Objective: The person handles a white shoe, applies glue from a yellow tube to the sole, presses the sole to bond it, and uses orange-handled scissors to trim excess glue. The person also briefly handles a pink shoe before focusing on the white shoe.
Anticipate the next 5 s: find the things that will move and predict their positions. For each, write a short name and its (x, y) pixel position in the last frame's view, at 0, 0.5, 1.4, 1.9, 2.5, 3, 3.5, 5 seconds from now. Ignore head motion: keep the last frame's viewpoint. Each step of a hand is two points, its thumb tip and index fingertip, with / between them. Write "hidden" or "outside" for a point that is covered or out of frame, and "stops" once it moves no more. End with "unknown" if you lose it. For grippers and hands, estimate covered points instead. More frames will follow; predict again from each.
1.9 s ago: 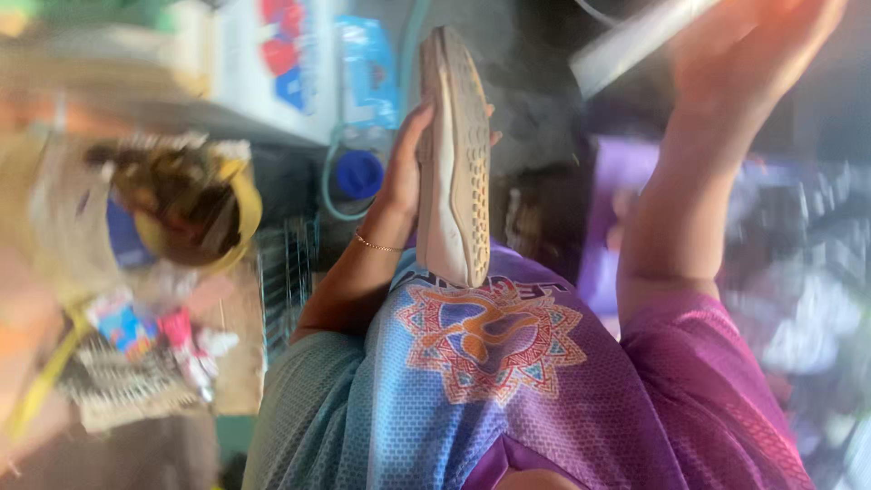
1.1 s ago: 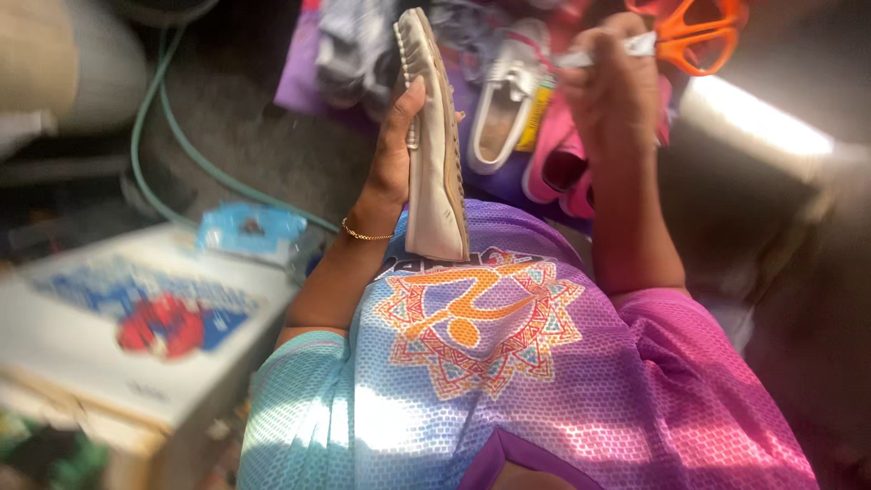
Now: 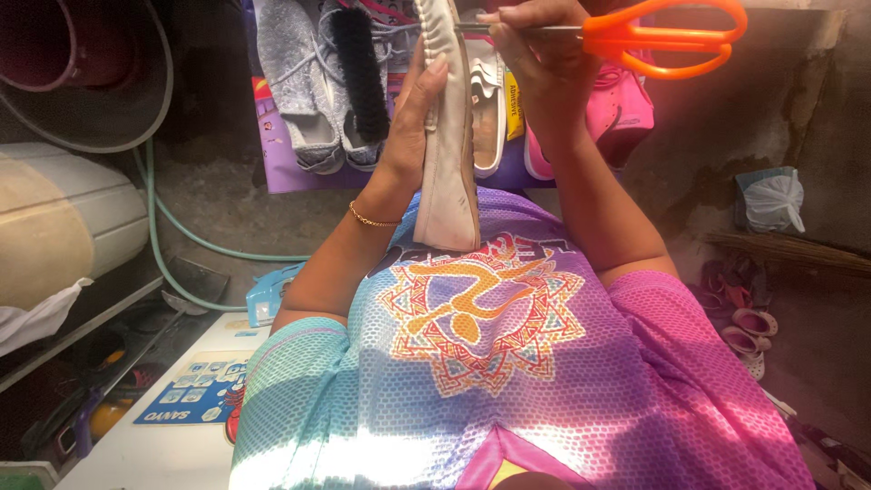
white loafer with tan sole: (446, 120) (440, 121) (433, 121) (439, 127) (429, 125) (439, 130) stops
orange-handled scissors: (599, 34) (576, 30) (587, 101) (567, 109) (468, 228) (592, 156) (499, 228) (630, 49)
left hand: (435, 68)/(441, 25) (427, 63)/(440, 19) (435, 118)/(388, 32) (444, 120)/(374, 36) (448, 115)/(368, 45) (449, 120)/(377, 39) (448, 123)/(371, 45) (439, 151)/(404, 39)
right hand: (501, 30)/(517, 19) (502, 38)/(507, 28) (497, 117)/(510, 109) (474, 117)/(490, 118) (450, 182)/(470, 184) (500, 132)/(509, 127) (469, 192)/(475, 178) (520, 18)/(517, 11)

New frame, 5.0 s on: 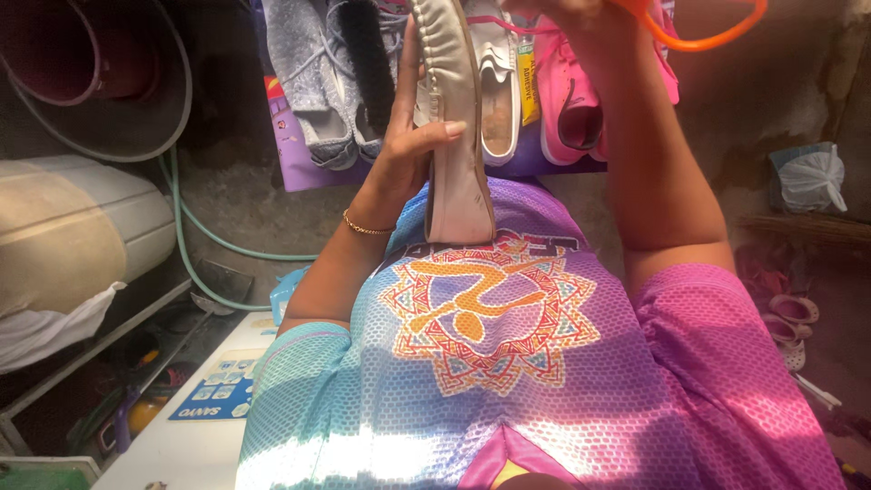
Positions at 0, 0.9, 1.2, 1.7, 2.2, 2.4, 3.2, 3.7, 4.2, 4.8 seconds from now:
white loafer with tan sole: (453, 112) (457, 118) (457, 119) (454, 117) (447, 112) (443, 118) (440, 129) (443, 126) (430, 122) (425, 124)
orange-handled scissors: (653, 16) (601, 8) (548, 19) (617, 15) (610, 79) (614, 126) (501, 205) (611, 206) (622, 126) (509, 204)
left hand: (453, 135)/(413, 21) (447, 140)/(468, 42) (448, 140)/(469, 45) (444, 131)/(459, 49) (439, 112)/(405, 28) (440, 107)/(381, 28) (448, 114)/(370, 48) (455, 111)/(374, 55) (415, 109)/(369, 44) (415, 113)/(365, 59)
right hand: outside (542, 28)/(517, 12) (552, 29)/(532, 28) (537, 27)/(522, 20) (528, 95)/(527, 93) (511, 112)/(515, 110) (475, 174)/(469, 155) (513, 152)/(522, 148) (558, 109)/(561, 109) (463, 149)/(471, 149)

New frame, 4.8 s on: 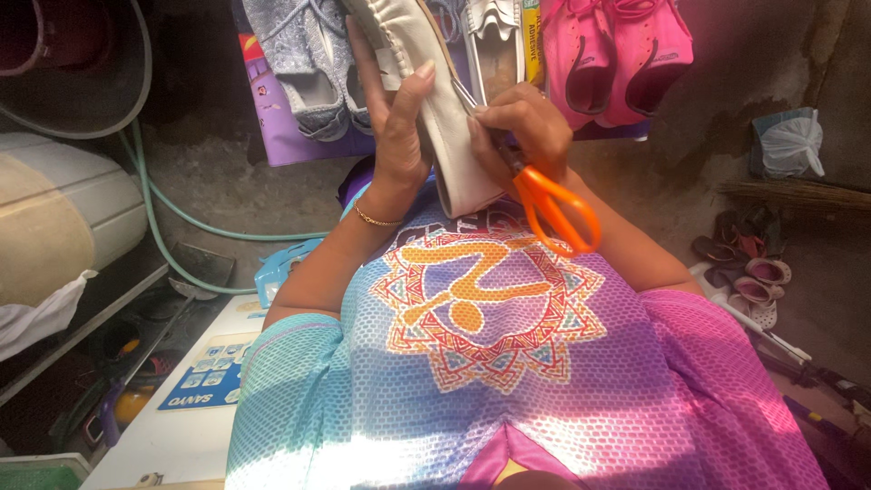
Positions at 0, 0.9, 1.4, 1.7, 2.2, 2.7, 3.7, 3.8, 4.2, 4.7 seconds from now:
white loafer with tan sole: (430, 90) (327, 45) (321, 54) (344, 61) (427, 69) (430, 72) (436, 74) (436, 73) (432, 72) (440, 78)
orange-handled scissors: (527, 177) (501, 49) hidden hidden hidden hidden hidden hidden hidden hidden
left hand: (421, 76)/(359, 15) (285, 24)/outside (311, 67)/outside (334, 70)/outside (411, 46)/outside (411, 53)/(438, 24) (409, 37)/outside (422, 51)/outside (391, 30)/outside (400, 36)/(455, 16)
right hand: (476, 117)/(487, 116) (489, 111)/(501, 112) outside unknown

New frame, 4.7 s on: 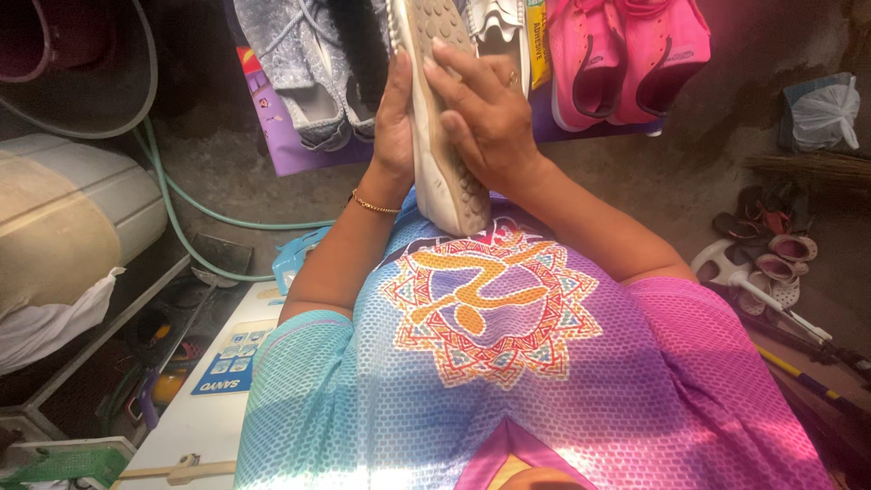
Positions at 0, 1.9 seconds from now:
white loafer with tan sole: (438, 102) (386, 123)
left hand: (395, 60)/(452, 33) (341, 93)/(384, 60)

